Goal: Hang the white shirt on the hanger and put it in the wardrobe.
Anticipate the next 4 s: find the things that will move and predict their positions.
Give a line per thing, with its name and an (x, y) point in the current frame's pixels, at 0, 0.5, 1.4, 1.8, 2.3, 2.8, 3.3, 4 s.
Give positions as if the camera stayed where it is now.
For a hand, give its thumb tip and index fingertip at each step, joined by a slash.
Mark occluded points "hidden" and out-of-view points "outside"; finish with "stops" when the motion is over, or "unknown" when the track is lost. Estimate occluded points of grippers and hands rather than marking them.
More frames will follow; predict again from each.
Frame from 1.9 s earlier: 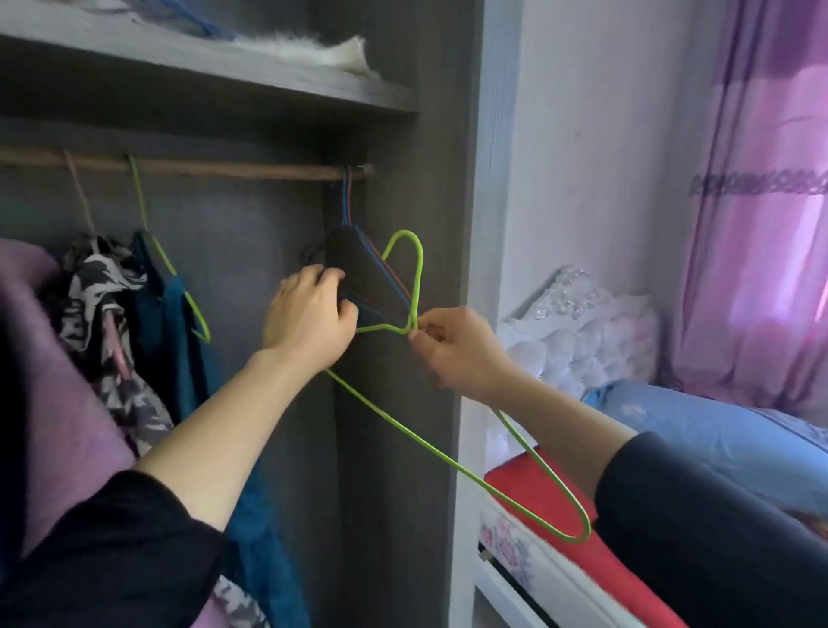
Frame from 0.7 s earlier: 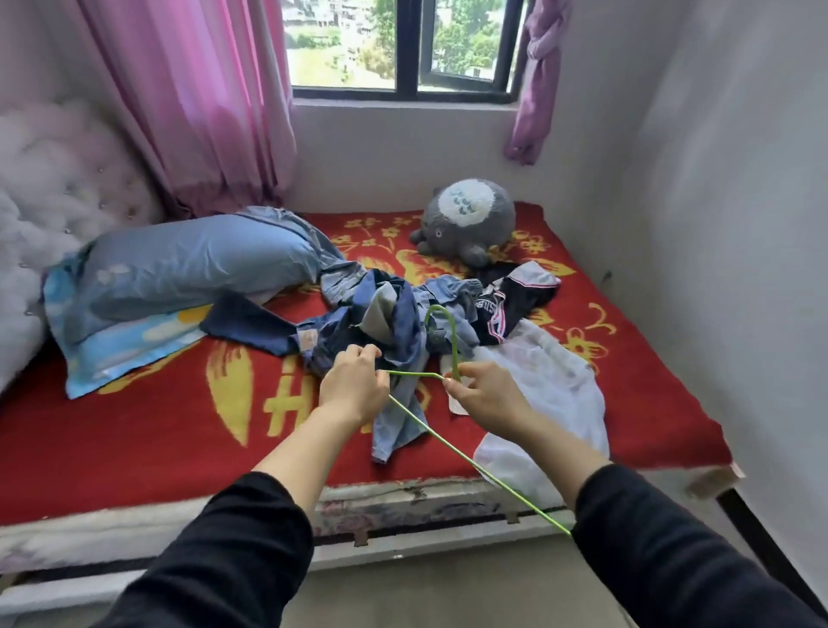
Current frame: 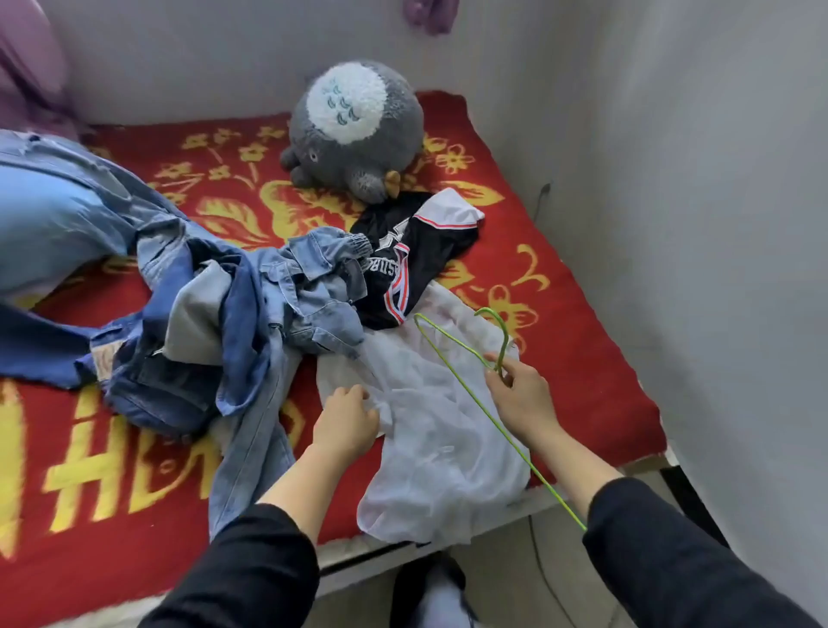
green wire hanger: (489, 388) (531, 348) (512, 364) (528, 365) (486, 306) (467, 302) outside (586, 205)
white shirt: (433, 427) (433, 427) (386, 417) (373, 406) (401, 386) (386, 348) (401, 189) (406, 282)
left hand: (367, 406)/(364, 393) (436, 415)/(430, 391) (372, 412)/(371, 399) (451, 393)/(445, 370) (459, 341)/(449, 341) (410, 235)/(405, 238) outside (367, 28)/(357, 65)
right hand: (490, 369)/(481, 357) (535, 365)/(524, 350) (519, 387)/(510, 379) (521, 376)/(513, 366) (481, 340)/(480, 313) (419, 275)/(428, 289) outside (566, 148)/(560, 174)

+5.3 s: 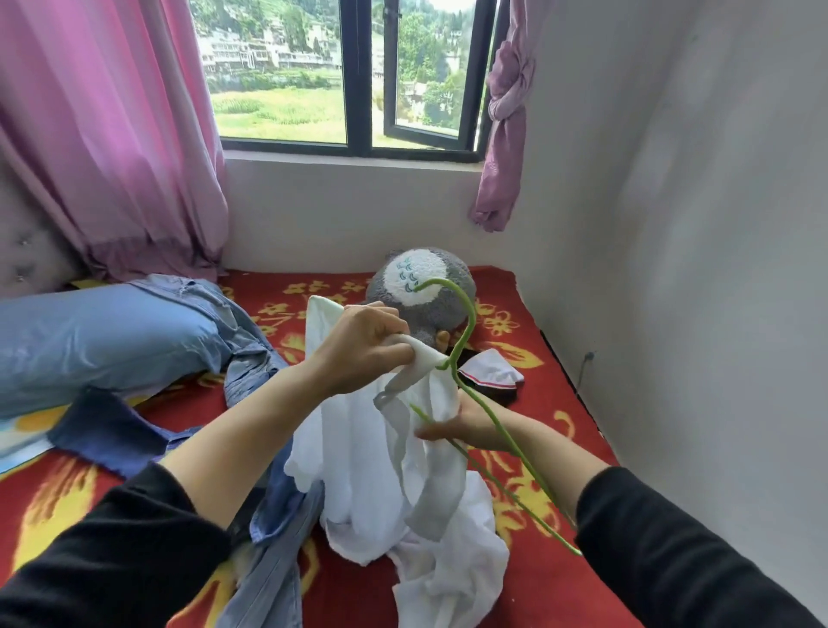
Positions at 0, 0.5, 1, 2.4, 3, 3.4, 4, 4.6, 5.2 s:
green wire hanger: (472, 408) (366, 489) outside hidden hidden hidden hidden hidden hidden
white shirt: (395, 473) (369, 537) outside hidden hidden hidden hidden hidden hidden
left hand: (410, 348)/(388, 362) (266, 435)/(224, 467) outside unknown
right hand: (412, 435)/(411, 419) (403, 432)/(426, 441) (336, 505)/(346, 502) unknown

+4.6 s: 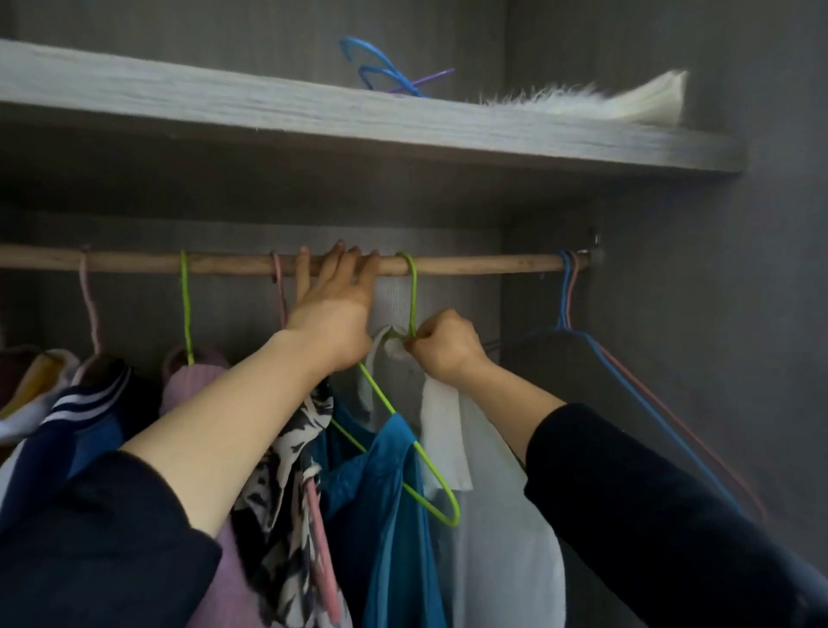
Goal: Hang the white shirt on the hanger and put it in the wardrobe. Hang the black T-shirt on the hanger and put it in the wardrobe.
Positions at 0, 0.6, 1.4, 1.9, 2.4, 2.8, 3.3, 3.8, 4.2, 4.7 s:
blue wire hanger: (595, 369) (578, 376) (539, 371) outside hidden hidden hidden hidden hidden hidden
left hand: (369, 329)/(373, 244) (397, 320)/(401, 243) (398, 316)/(400, 241) (610, 432)/(598, 351) unknown
right hand: (404, 339)/(417, 352) (571, 342)/(582, 315) (522, 327)/(528, 350) (738, 489)/(804, 582) unknown

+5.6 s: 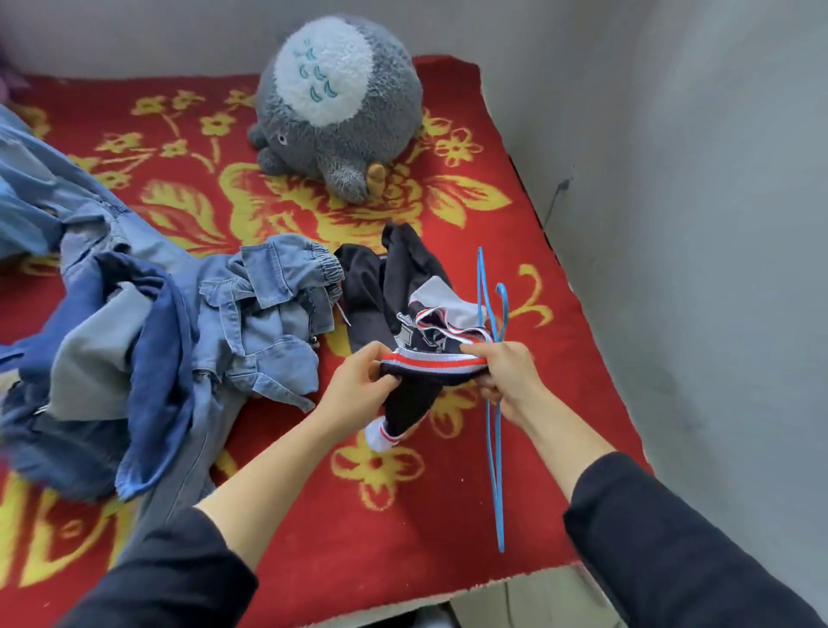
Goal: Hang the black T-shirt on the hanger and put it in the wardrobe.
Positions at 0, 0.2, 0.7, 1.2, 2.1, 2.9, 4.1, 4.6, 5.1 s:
blue wire hanger: (493, 382) (509, 349) (554, 285) (631, 202) outside (107, 125) hidden hidden hidden
black number 23 T-shirt: (414, 330) (412, 351) (449, 344) (491, 366) (352, 382) (218, 392) outside hidden hidden
left hand: (400, 380)/(396, 373) (390, 313)/(394, 318) (446, 374)/(460, 366) (468, 231)/(463, 243) (358, 103)/(368, 151) outside unknown
right hand: (461, 349)/(489, 351) (482, 308)/(507, 310) (510, 245)/(503, 257) (603, 219)/(555, 249) outside (222, 53)/(265, 121) unknown

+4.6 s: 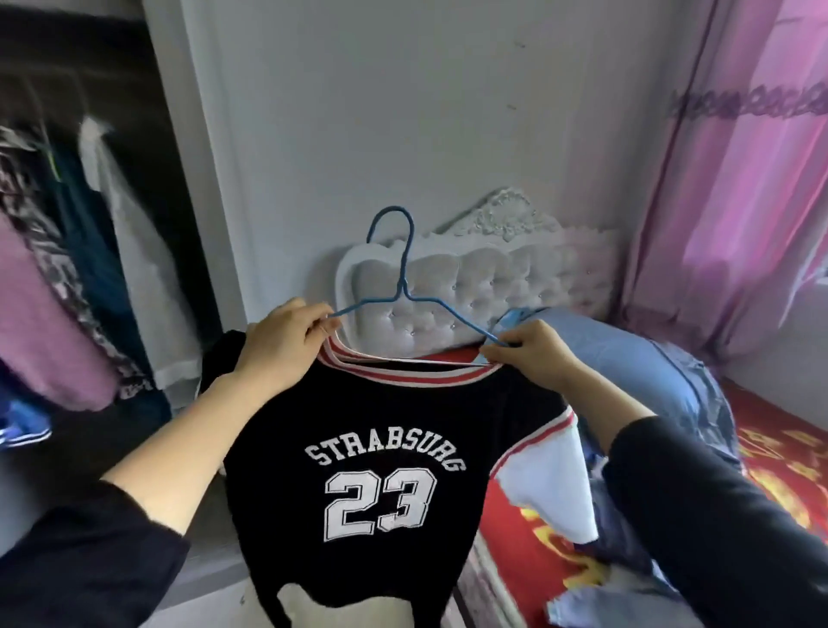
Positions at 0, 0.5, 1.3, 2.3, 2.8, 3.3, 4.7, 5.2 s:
blue wire hanger: (404, 308) (254, 257) (172, 255) (129, 164) (109, 119) (107, 114) (63, 116) (62, 110)
black number 23 T-shirt: (382, 473) (229, 416) (179, 349) (136, 255) (125, 213) (133, 200) (62, 197) (84, 191)
left hand: (340, 316)/(331, 329) (105, 308)/(113, 329) (141, 287)/(128, 305) (117, 177)/(124, 166) (90, 172)/(99, 181) (99, 151)/(112, 149) (87, 134)/(73, 122) (98, 124)/(109, 116)
right hand: (480, 354)/(503, 370) (288, 254)/(295, 265) (193, 243)/(205, 256) (157, 170)/(151, 172) (134, 124)/(130, 127) (132, 132)/(126, 130) (87, 165)/(99, 173) (146, 134)/(151, 137)

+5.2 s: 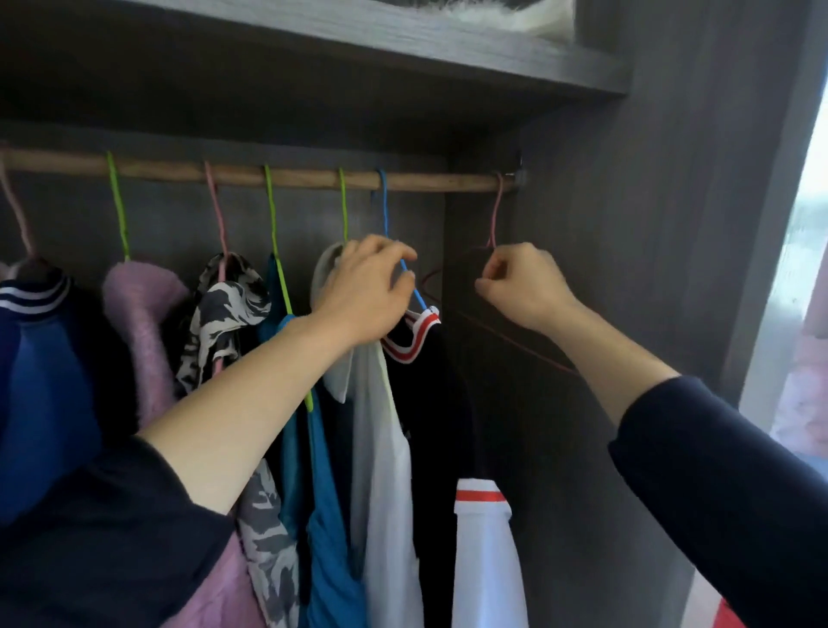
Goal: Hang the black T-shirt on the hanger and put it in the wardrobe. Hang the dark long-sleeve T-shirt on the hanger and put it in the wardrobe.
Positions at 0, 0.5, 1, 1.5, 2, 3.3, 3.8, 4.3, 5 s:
pink wire hanger: (498, 285) (482, 260) (562, 441) hidden hidden hidden hidden hidden hidden
left hand: (410, 267)/(415, 250) (440, 278)/(437, 282) (488, 330)/(501, 283) outside unknown
right hand: (477, 278)/(484, 284) (490, 242)/(491, 240) (534, 364)/(553, 414) unknown

